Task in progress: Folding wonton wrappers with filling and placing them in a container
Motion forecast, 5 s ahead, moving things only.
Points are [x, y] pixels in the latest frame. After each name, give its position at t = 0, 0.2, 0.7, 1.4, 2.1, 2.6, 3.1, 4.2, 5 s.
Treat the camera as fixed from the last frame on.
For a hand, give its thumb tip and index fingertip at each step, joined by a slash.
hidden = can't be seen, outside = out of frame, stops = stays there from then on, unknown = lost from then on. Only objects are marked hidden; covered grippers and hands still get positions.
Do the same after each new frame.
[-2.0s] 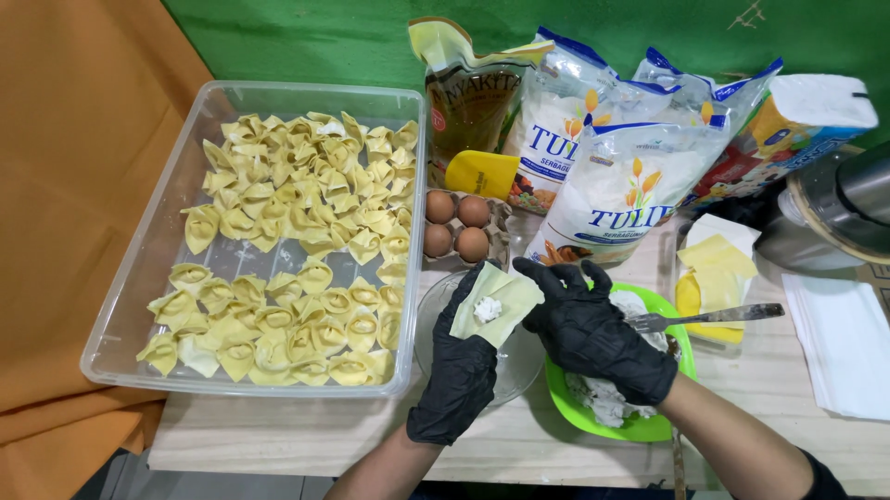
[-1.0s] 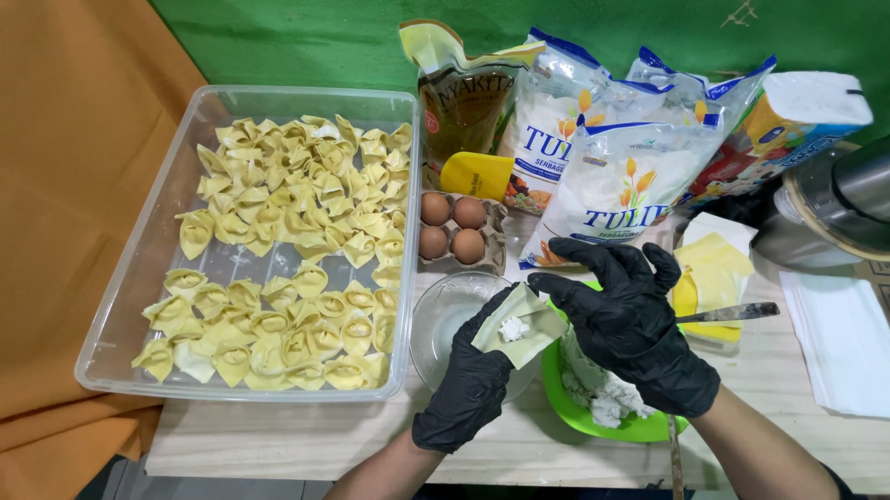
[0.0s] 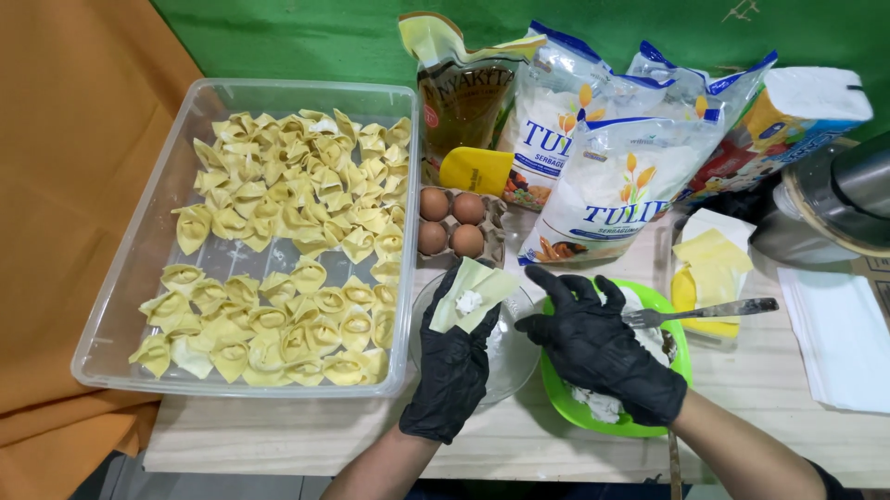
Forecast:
yellow wonton wrapper with white filling: [471, 297] [471, 296] [498, 313] [494, 313] [494, 311] [505, 314] [503, 311] [506, 317] [524, 315]
left hand: [479, 308]/[458, 271] [485, 310]/[462, 268] [515, 326]/[493, 273] [517, 322]/[493, 274] [513, 323]/[488, 274] [534, 335]/[509, 279] [525, 324]/[510, 283] [525, 328]/[518, 294] [514, 318]/[520, 300]
right hand: [538, 331]/[524, 330] [518, 333]/[514, 335] [563, 295]/[529, 285] [578, 301]/[534, 295] [566, 318]/[556, 304] [538, 330]/[535, 314] [535, 302]/[545, 286] [530, 301]/[539, 284] [538, 306]/[542, 267]

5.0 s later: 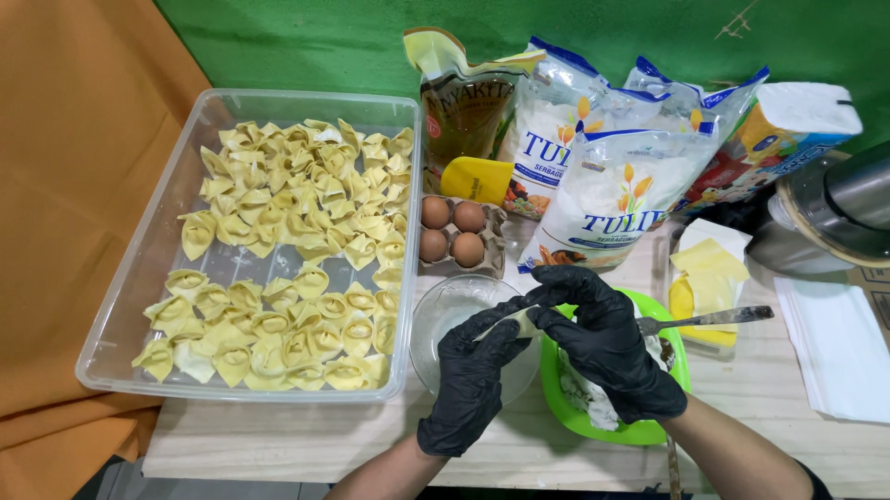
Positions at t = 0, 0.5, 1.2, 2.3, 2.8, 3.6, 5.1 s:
yellow wonton wrapper with white filling: [521, 322] [537, 322] [528, 330] [547, 326] [536, 327] [527, 335] [528, 321]
left hand: [512, 325]/[518, 307] [525, 334]/[523, 310] [537, 343]/[536, 314] [534, 347]/[512, 294] [543, 343]/[547, 319] [549, 349]/[552, 327] [532, 337]/[528, 305]
right hand: [536, 313]/[540, 275] [552, 305]/[558, 267] [544, 328]/[544, 283] [569, 320]/[564, 271] [561, 310]/[551, 259] [547, 343]/[541, 285] [555, 317]/[549, 272]

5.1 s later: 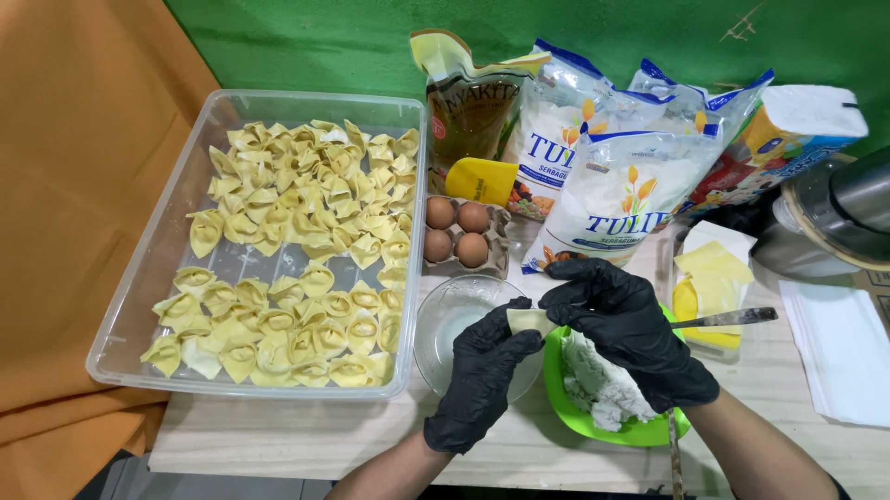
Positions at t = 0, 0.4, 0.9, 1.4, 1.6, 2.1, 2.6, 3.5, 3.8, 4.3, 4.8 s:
yellow wonton wrapper with white filling: [531, 321] [520, 307] [518, 317] [508, 313] [503, 315] [511, 315] [515, 316] [518, 318] [518, 308] [514, 319] [506, 331]
left hand: [535, 337]/[531, 304] [530, 327]/[520, 301] [530, 338]/[511, 326] [527, 332]/[516, 310] [523, 329]/[513, 315] [517, 326]/[515, 307] [516, 323]/[513, 301] [502, 319]/[501, 298] [502, 316]/[499, 298] [501, 312]/[507, 299] [504, 316]/[513, 322]
right hand: [558, 317]/[552, 272] [542, 321]/[551, 272] [539, 329]/[546, 285] [547, 330]/[538, 310] [540, 338]/[530, 315] [549, 341]/[528, 308] [553, 347]/[534, 310] [546, 333]/[563, 280] [544, 312]/[559, 264] [532, 322]/[546, 283] [521, 327]/[525, 285]

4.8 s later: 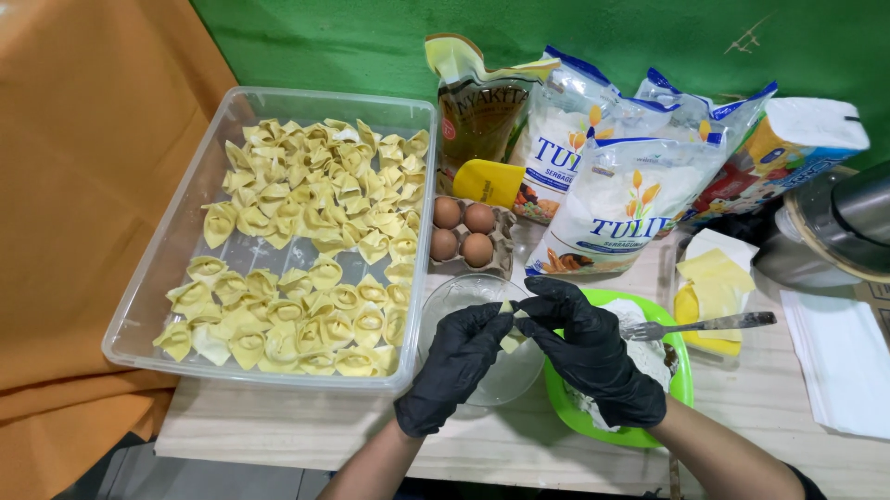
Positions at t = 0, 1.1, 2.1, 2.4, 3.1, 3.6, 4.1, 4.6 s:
yellow wonton wrapper with white filling: [510, 329] [500, 330] [499, 310] [496, 318] [504, 337] [507, 341] [509, 334] [511, 333]
left hand: [509, 315]/[517, 321] [487, 282]/[489, 287] [495, 300]/[488, 282] [492, 302]/[488, 289] [519, 330]/[509, 318] [527, 337]/[511, 327] [526, 338]/[505, 320] [508, 352]/[516, 326]
right hand: [525, 326]/[530, 284] [532, 303]/[517, 298] [513, 303]/[520, 272] [503, 311]/[509, 284] [502, 326]/[499, 299] [505, 328]/[502, 297] [512, 317]/[505, 296] [523, 319]/[514, 292]

